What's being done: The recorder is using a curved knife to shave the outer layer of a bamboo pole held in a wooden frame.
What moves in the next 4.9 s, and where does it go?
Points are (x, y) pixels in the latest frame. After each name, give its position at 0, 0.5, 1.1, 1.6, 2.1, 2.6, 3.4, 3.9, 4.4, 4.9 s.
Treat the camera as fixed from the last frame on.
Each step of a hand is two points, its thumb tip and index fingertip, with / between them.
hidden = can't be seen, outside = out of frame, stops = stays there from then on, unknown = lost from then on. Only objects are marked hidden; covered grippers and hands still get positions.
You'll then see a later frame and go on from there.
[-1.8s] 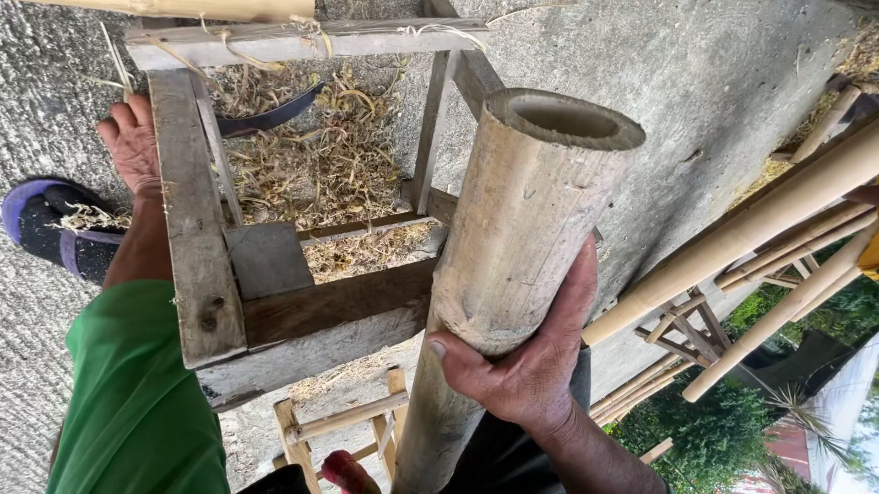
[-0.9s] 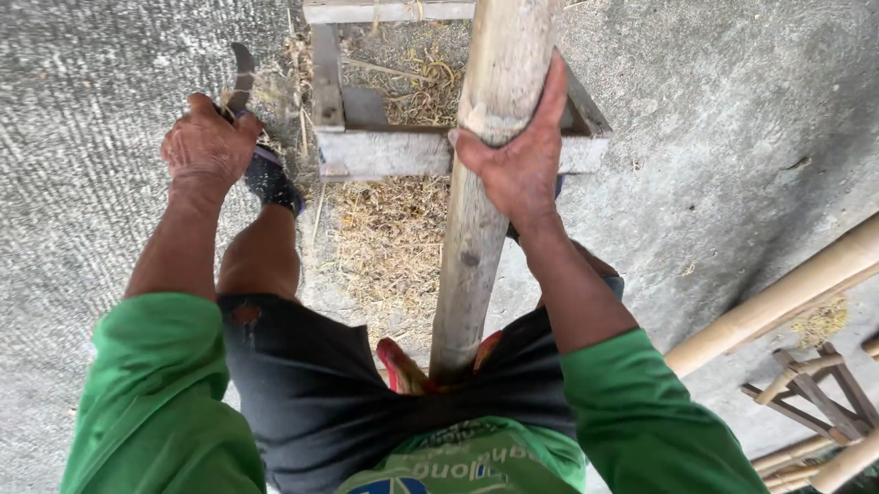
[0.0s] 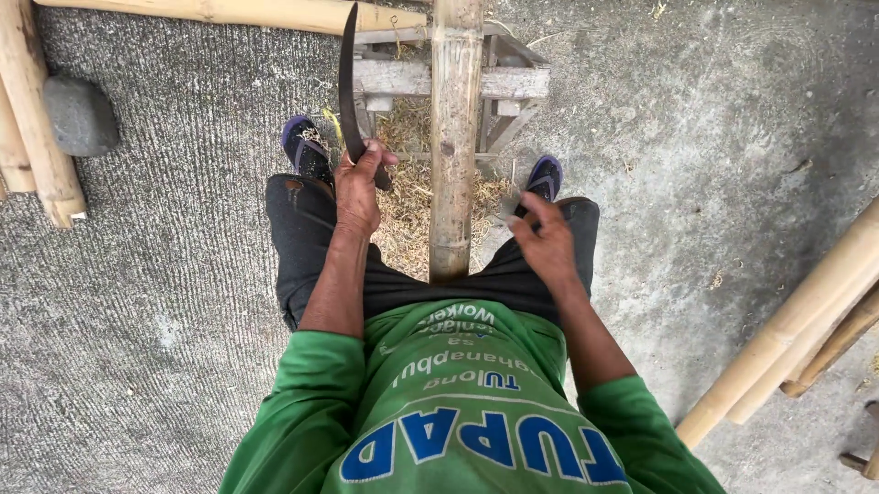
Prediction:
curved knife: (349, 96) (467, 106) (483, 112) (471, 133) (473, 137) (488, 126) (473, 111) (520, 178) (537, 168) (567, 179)
left hand: (376, 145)/(382, 147) (479, 163)/(465, 160) (485, 163)/(465, 158) (469, 188)/(453, 182) (472, 191)/(456, 184) (485, 190)/(470, 167) (473, 156)/(465, 153) (493, 204)/(490, 185) (411, 123)/(418, 132) (473, 194)/(458, 198)
right hand: (508, 221)/(522, 197) (568, 358)/(562, 366) (585, 375)/(575, 384) (615, 369)/(601, 371) (627, 366)/(611, 363) (584, 310)/(574, 304) (654, 215)/(669, 198) (542, 202)/(547, 186) (567, 188)/(571, 184) (589, 204)/(598, 202)

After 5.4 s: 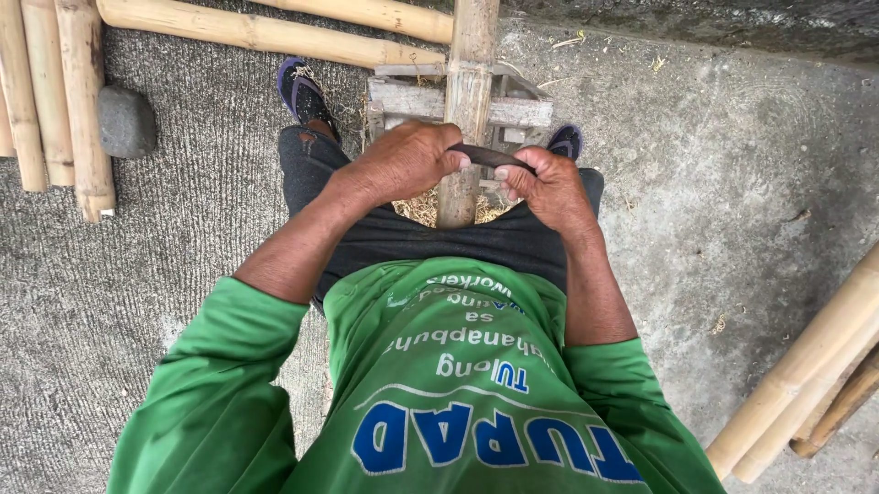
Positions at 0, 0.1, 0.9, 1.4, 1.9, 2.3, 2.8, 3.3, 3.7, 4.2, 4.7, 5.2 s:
curved knife: (481, 155) (487, 131) (462, 20) outside outside outside outside (460, 26) (463, 15) outside (455, 58) outside
left hand: (468, 165)/(453, 166) (463, 139)/(440, 136) (440, 33)/(434, 43) outside outside outside outside (443, 32)/(430, 40) (443, 24)/(432, 37) outside (438, 68)/(423, 81) outside/(436, 4)
right hand: (499, 175)/(502, 175) (513, 157)/(513, 158) (499, 22)/(503, 14) outside outside outside outside (493, 28)/(503, 31) (497, 12)/(502, 17) outside (488, 53)/(497, 55) outside

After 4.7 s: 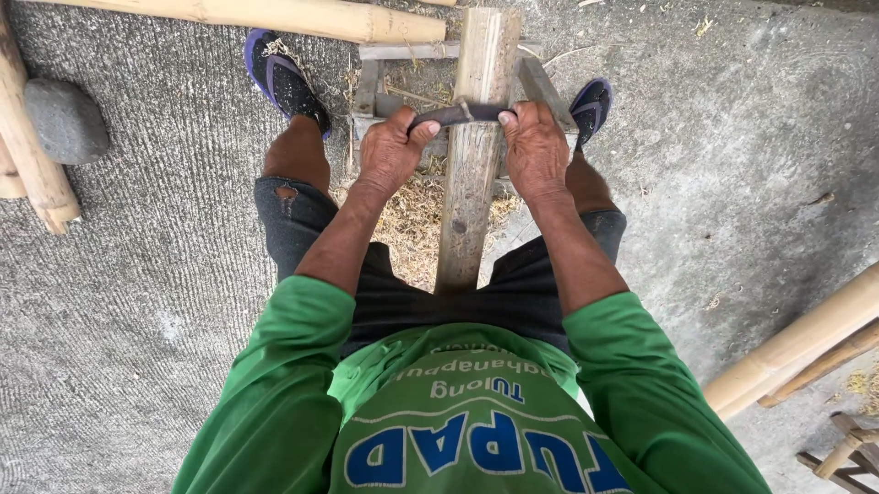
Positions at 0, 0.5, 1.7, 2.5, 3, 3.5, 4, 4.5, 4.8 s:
curved knife: (460, 113) (483, 3) (471, 80) (480, 32) (474, 50) (474, 37) (474, 25) (469, 47) (468, 39)
left hand: (437, 125)/(418, 134) (454, 19)/(434, 24) (443, 92)/(426, 102) (456, 48)/(432, 58) (449, 62)/(426, 79) (448, 57)/(424, 64) (444, 43)/(423, 59) (440, 56)/(419, 70) (439, 57)/(418, 72)
right hand: (503, 114)/(515, 110) (527, 7)/outside (513, 80)/(520, 84) (521, 32)/(523, 26) (519, 44)/(523, 46) (516, 45)/(516, 42) (518, 27)/(522, 23) (513, 52)/(518, 47) (512, 50)/(518, 44)

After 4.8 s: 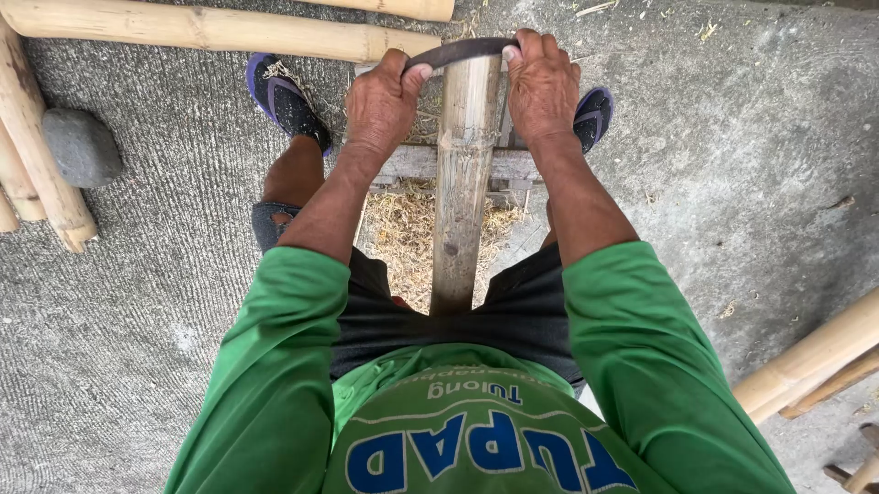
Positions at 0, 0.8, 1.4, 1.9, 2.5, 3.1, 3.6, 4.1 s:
curved knife: (459, 49) (461, 87) (464, 90) (455, 107) (454, 118) (453, 162) (470, 97) (482, 113)
left hand: (427, 73)/(408, 87) (434, 103)/(412, 116) (434, 102)/(417, 112) (429, 118)/(417, 126) (422, 130)/(418, 133) (424, 181)/(422, 190) (436, 111)/(425, 107) (447, 132)/(427, 124)
right hand: (507, 59)/(515, 50) (509, 81)/(513, 81) (510, 90)/(513, 101) (505, 86)/(516, 92) (506, 85)/(517, 94) (502, 151)/(509, 152) (515, 109)/(515, 123) (633, 80)/(664, 38)

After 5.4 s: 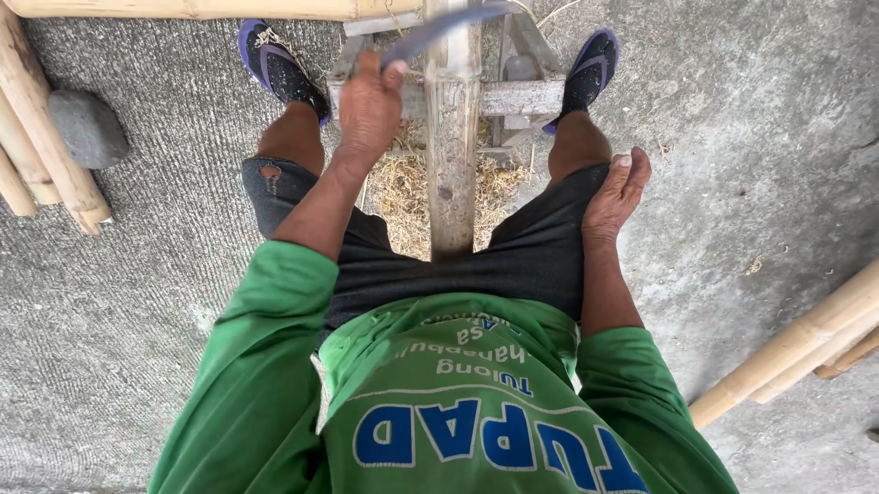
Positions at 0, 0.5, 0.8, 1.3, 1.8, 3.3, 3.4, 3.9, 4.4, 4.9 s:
curved knife: (437, 29) (455, 44) (446, 35) (445, 30) (452, 54) (460, 52) (466, 56) (473, 51) (467, 61) (456, 72)
left hand: (401, 59)/(389, 68) (418, 77)/(417, 90) (414, 71)/(414, 78) (413, 70)/(417, 77) (423, 71)/(418, 83) (432, 68)/(417, 76) (438, 71)/(420, 85) (445, 67)/(425, 86) (440, 72)/(420, 87) (423, 87)/(408, 101)
right hand: (628, 153)/(638, 146) (631, 149)/(638, 140) (629, 150)/(637, 141) (631, 151)/(638, 142) (494, 45)/(515, 25) (511, 32)/(526, 36) (511, 37)/(525, 42) (513, 42)/(521, 51) (513, 37)/(516, 47) (499, 62)/(509, 71)

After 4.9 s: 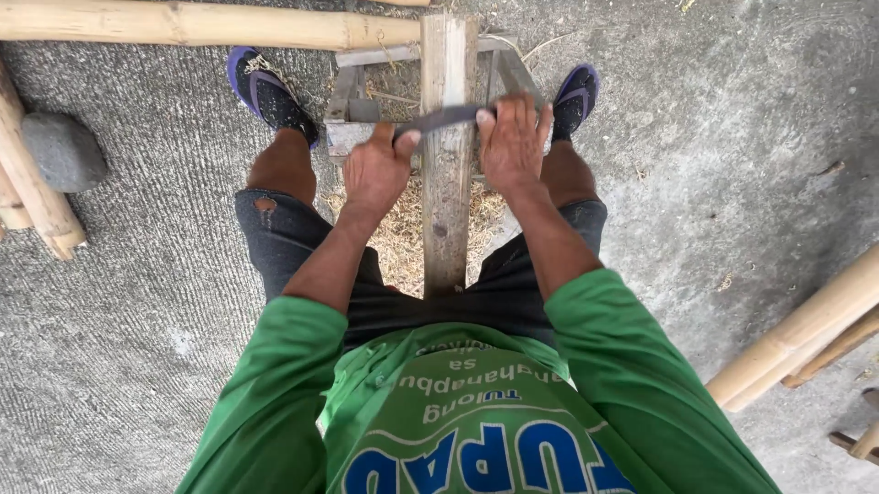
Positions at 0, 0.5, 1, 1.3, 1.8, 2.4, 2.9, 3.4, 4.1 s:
curved knife: (444, 117) (453, 107) (448, 102) (455, 100) (449, 70) (444, 80) (439, 130) (441, 119) (449, 116)
left hand: (413, 133)/(398, 144) (426, 119)/(408, 132) (419, 113)/(402, 121) (424, 109)/(405, 120) (424, 91)/(412, 104) (419, 106)/(410, 114) (410, 143)/(402, 139) (414, 132)/(406, 142) (424, 121)/(410, 133)
right hand: (485, 108)/(494, 114) (498, 98)/(512, 94) (493, 96)/(509, 93) (501, 89)/(512, 96) (504, 67)/(516, 78) (494, 73)/(510, 75) (482, 119)/(507, 115) (487, 105)/(505, 102) (496, 87)/(508, 90)

